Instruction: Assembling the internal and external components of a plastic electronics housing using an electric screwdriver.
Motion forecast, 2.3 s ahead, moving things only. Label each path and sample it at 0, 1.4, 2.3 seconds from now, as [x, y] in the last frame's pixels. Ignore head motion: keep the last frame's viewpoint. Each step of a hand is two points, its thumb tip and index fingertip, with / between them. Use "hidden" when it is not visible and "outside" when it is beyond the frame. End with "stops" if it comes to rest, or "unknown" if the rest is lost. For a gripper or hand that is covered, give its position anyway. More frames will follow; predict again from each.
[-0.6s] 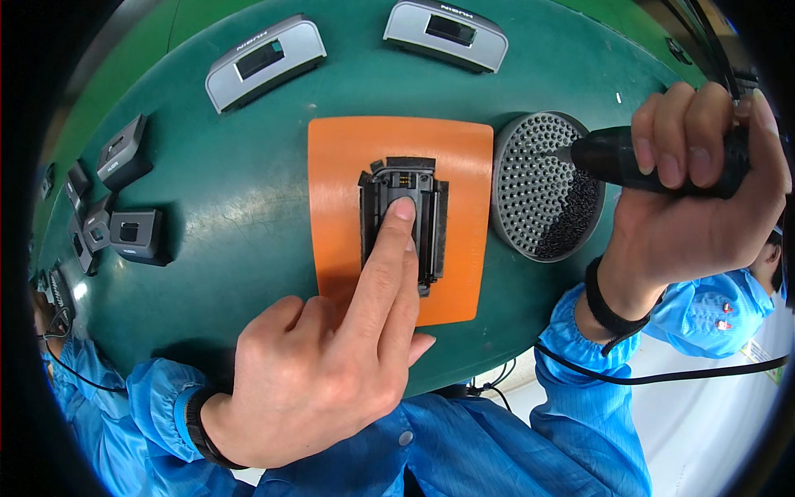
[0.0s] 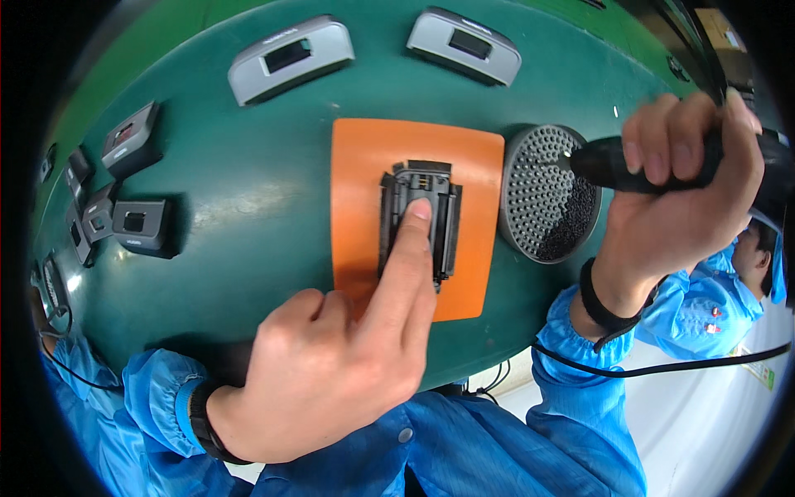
black electric screwdriver: [658, 163] [559, 173] [555, 184]
left hand: [384, 321]/[387, 259] [383, 322]/[389, 293] [391, 316]/[385, 297]

